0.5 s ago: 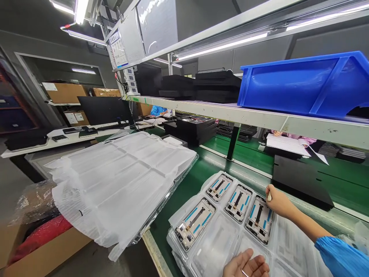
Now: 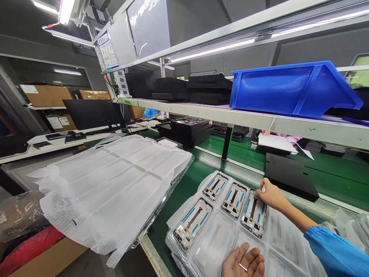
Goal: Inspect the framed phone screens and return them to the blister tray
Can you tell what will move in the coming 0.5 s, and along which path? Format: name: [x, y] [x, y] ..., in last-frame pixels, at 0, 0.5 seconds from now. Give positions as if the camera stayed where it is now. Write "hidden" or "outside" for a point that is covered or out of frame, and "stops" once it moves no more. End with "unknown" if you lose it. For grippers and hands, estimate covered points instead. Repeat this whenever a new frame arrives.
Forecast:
framed phone screen: [259, 211] [267, 207]
white pen-like pick tool: [278, 193] [307, 196]

